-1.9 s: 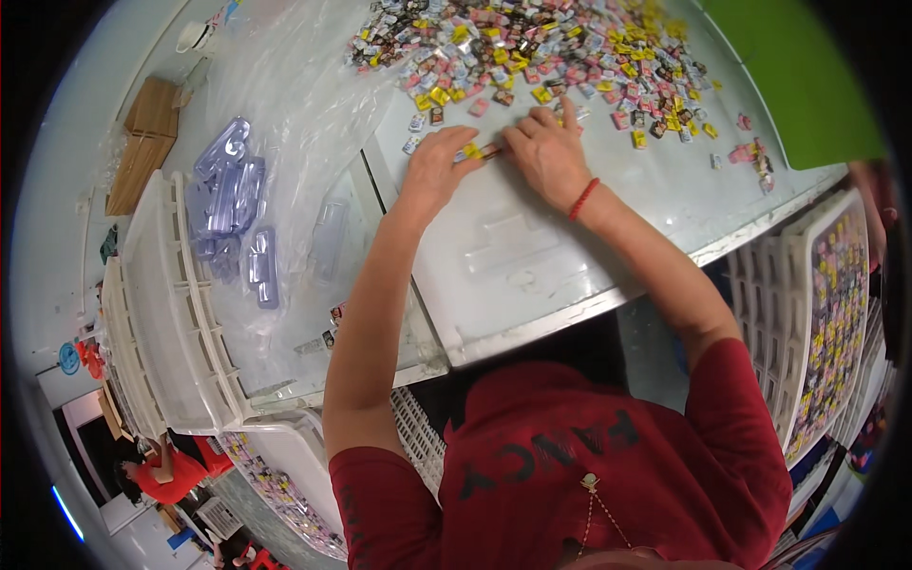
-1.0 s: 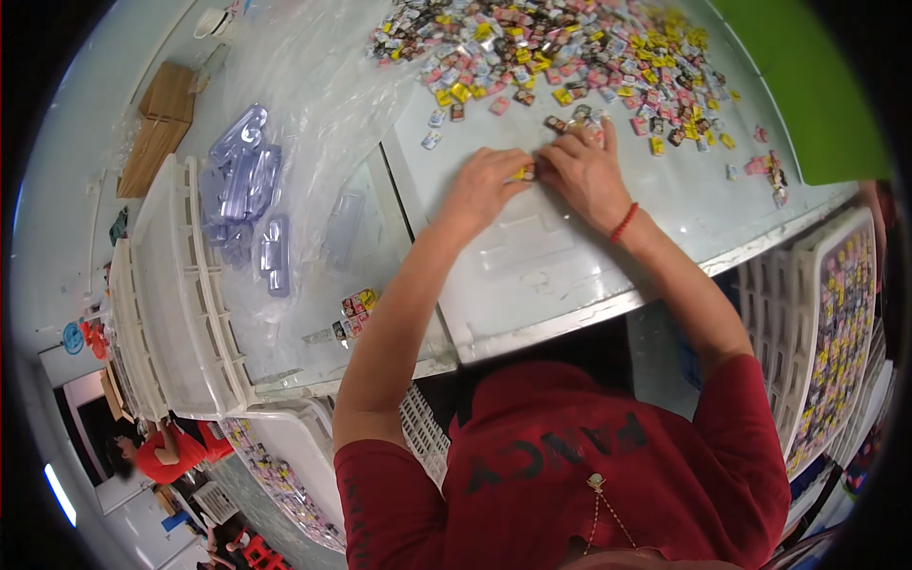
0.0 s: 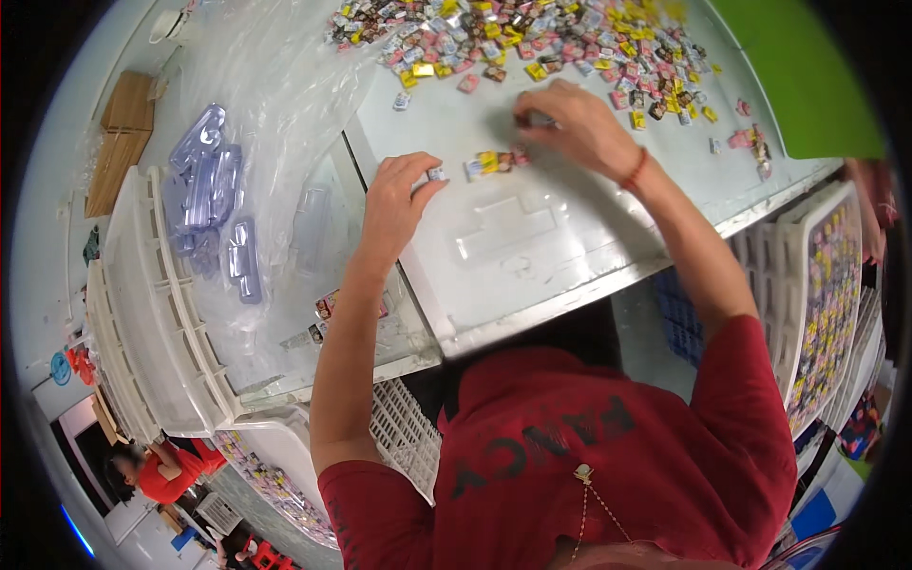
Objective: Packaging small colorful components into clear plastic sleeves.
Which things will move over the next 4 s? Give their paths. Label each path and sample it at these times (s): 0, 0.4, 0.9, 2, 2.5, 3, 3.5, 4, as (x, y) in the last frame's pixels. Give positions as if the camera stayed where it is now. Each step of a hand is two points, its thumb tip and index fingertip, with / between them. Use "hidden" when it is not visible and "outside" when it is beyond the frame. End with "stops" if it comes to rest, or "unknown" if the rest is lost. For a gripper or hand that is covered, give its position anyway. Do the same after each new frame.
small pale blue packet: (435, 174) (459, 168) hidden (459, 168) (459, 168) (459, 168) (467, 165) (470, 164)
small pink packet: hidden hidden (536, 120) (560, 145) (568, 143) (576, 141) hidden hidden
left hand: (439, 181)/(437, 155) (474, 182)/(467, 142) (501, 175)/(499, 127) (463, 191)/(453, 144) (462, 188)/(452, 148) (461, 183)/(455, 144) (478, 177)/(472, 140) (481, 181)/(471, 141)
right hand: (526, 129)/(516, 109) (533, 161)/(526, 124) (567, 128)/(564, 105) (568, 157)/(555, 127) (550, 159)/(546, 139) (582, 155)/(577, 120) (546, 160)/(539, 123) (534, 166)/(526, 128)

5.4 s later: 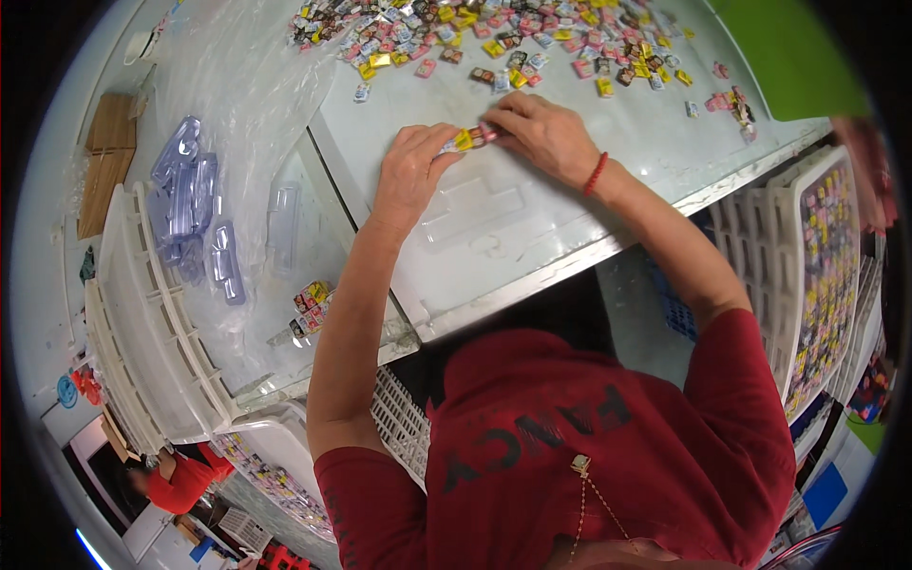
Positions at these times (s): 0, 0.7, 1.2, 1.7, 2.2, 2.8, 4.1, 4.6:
small yellow packet: (463, 140) (463, 215) stops
small brown packet: (476, 137) (476, 209) (473, 212) stops
small pale blue packet: (450, 147) hidden hidden hidden hidden hidden (439, 216) (439, 216)
small pink packet: (487, 133) (489, 205) (488, 208) stops
small brown packet: hidden hidden hidden hidden hidden (479, 75) hidden (460, 123)
left hand: (454, 158)/(452, 130) (458, 231)/(456, 209) (457, 228)/(458, 213) (470, 236)/(450, 194) (481, 243)/(448, 194) (486, 246)/(477, 196) (467, 119)/(471, 97) (456, 136)/(455, 115)
right hand: (501, 138)/(488, 115) (502, 206)/(491, 191) (505, 218)/(499, 193) (495, 232)/(497, 193) (488, 257)/(496, 202) (506, 255)/(498, 200) (532, 98)/(526, 75) (516, 98)/(507, 78)

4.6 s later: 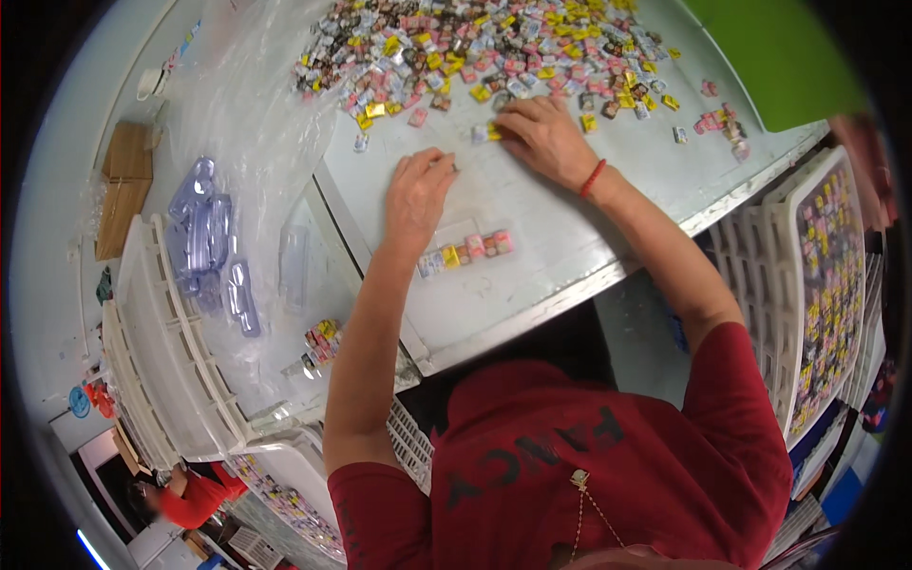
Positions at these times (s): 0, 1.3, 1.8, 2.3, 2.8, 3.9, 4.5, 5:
small yellow packet: (494, 133) (458, 234) (455, 234) (456, 230) (456, 230) stops
small brown packet: (453, 167) hidden hidden (439, 224) (413, 223) hidden hidden hidden
left hand: (451, 177)/(450, 157) (445, 240)/(446, 228) (438, 244)/(448, 231) (438, 244)/(443, 233) (419, 225)/(416, 219) (450, 238)/(447, 227) (454, 238)/(453, 225) (457, 232)/(452, 225)
right hand: (507, 137)/(498, 118) (484, 238)/(467, 221) (487, 239)/(468, 220) (491, 240)/(466, 221) (491, 237)/(464, 221) (478, 234)/(478, 223) (485, 239)/(474, 218) (482, 224)/(469, 210)

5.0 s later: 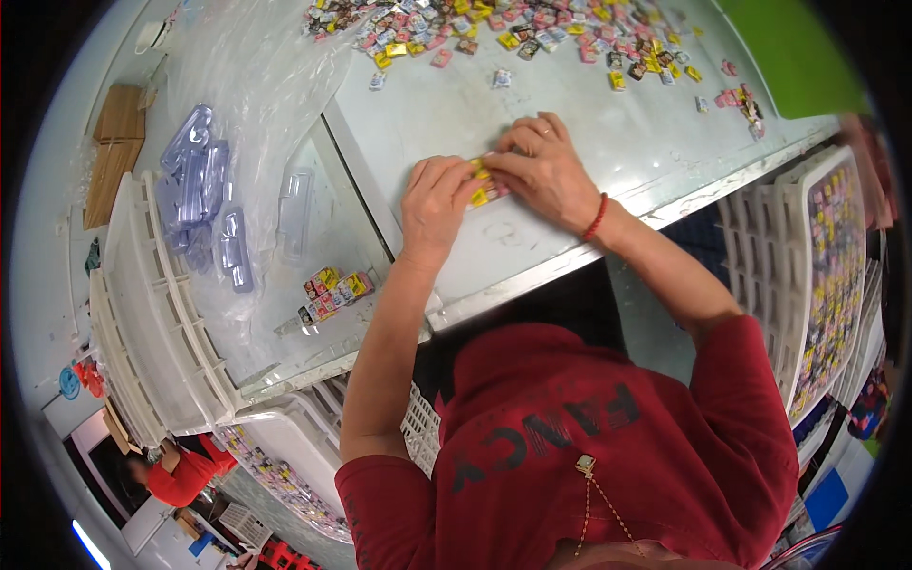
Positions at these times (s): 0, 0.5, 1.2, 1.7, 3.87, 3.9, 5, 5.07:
left hand: (473, 182)/(470, 174) (472, 193)/(472, 179) (470, 181)/(452, 157) (472, 187)/(455, 165) (430, 204)/(427, 191) (430, 204)/(427, 191) (436, 208)/(429, 182) (442, 210)/(430, 180)
right hand: (501, 175)/(489, 158) (506, 181)/(490, 170) (501, 180)/(487, 160) (497, 174)/(483, 153) (480, 210)/(464, 201) (479, 210)/(464, 201) (443, 181)/(432, 179) (444, 184)/(433, 184)

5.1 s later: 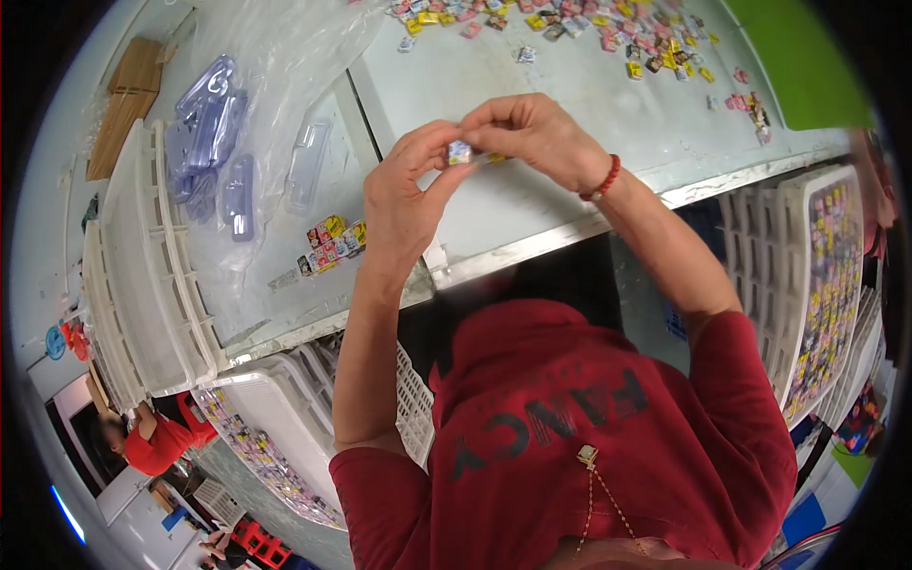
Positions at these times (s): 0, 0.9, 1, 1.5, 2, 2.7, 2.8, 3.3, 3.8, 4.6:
clear plastic blister tray: (496, 157) (505, 144) (505, 144) (511, 144) (355, 214) (327, 245) stops
clear plastic blister tray: hidden hidden hidden hidden hidden hidden hidden (246, 177) (247, 178) (452, 144)
small yellow packet: hidden (495, 149) (495, 150) (502, 152) (345, 223) (323, 254) (323, 254) (323, 254) (323, 254) hidden
small brown packet: hidden (509, 147) (510, 147) (515, 148) (356, 218) (332, 250) (332, 250) (332, 250) (332, 250) hidden
small pale blue packet: hidden (481, 148) (480, 149) (486, 157) (329, 232) (312, 259) (312, 259) (312, 259) (312, 259) hidden
small pale blue packet: (459, 152) (468, 148) (468, 148) (473, 161) (316, 238) (302, 264) (302, 264) (302, 264) (302, 264) hidden
small pink packet: hidden (523, 144) (522, 144) (528, 142) (371, 210) (342, 245) (342, 245) (342, 245) (342, 245) hidden
small brown packet: hidden (536, 142) (535, 143) (541, 138) (386, 204) (354, 238) (354, 238) (354, 238) (354, 238) hidden
small pink packet: hidden hidden hidden (553, 135) (401, 196) (366, 233) (366, 233) (366, 233) (366, 233) hidden
small yellow packet: hidden (503, 124) (502, 126) (504, 127) (349, 195) (323, 231) (323, 231) (323, 231) (323, 231) hidden
small brown packet: hidden (489, 127) (488, 127) (490, 132) (336, 201) (314, 235) (314, 235) (314, 235) (314, 235) hidden
left hand: (465, 159)/(457, 129) (470, 171)/(466, 158) (469, 172)/(468, 157) (459, 158)/(461, 160) (312, 227)/(316, 226) (285, 252)/(290, 253) (263, 248)/(264, 247) (265, 192)/(258, 195) (254, 194)/(252, 190) (398, 172)/(405, 153)
right hand: (469, 137)/(457, 137) (548, 147)/(548, 132) (552, 145)/(552, 127) (566, 136)/(566, 135) (426, 189)/(428, 191) (401, 206)/(409, 209) (414, 201)/(420, 204) (415, 208)/(414, 209) (415, 215)/(414, 215) (516, 61)/(519, 41)

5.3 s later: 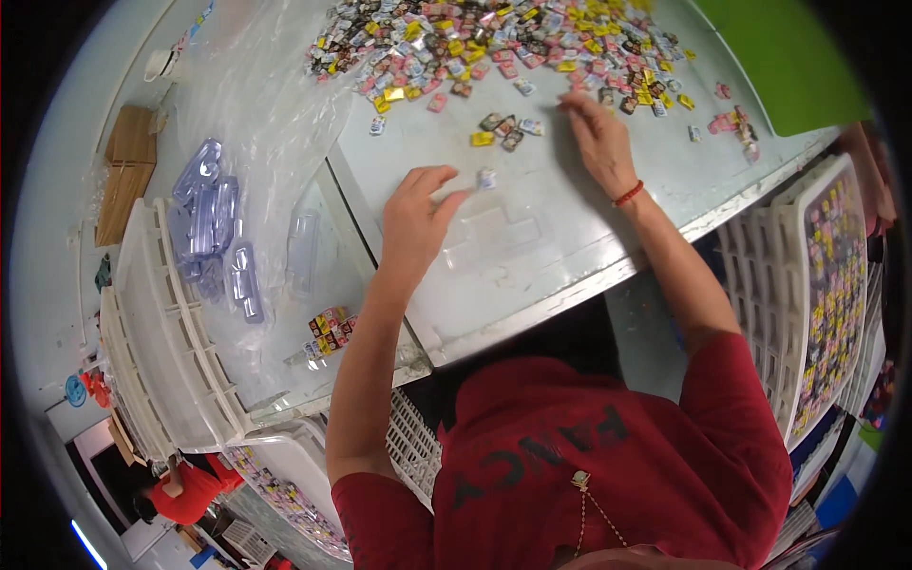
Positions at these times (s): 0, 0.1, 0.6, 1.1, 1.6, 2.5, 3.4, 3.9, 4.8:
small pale blue packet: (486, 178) (486, 178) (445, 152) (455, 145) (476, 153) hidden (460, 155) stops
small brown packet: (504, 127) (504, 127) (504, 127) (504, 127) (504, 127) (501, 123) (497, 190) (498, 211) hidden
left hand: (454, 192)/(444, 174) (476, 182)/(468, 161) (449, 160)/(439, 144) (457, 155)/(447, 140) (496, 152)/(474, 137) (469, 151)/(464, 137) (485, 200)/(475, 180) (497, 223)/(486, 196) (435, 169)/(429, 160)
right hand: (571, 109)/(565, 91) (556, 123)/(549, 106) (547, 138)/(546, 126) (510, 153)/(511, 133) (530, 159)/(536, 145) (510, 137)/(498, 122) (511, 204)/(499, 183) (511, 206)/(495, 200) (498, 125)/(490, 109)

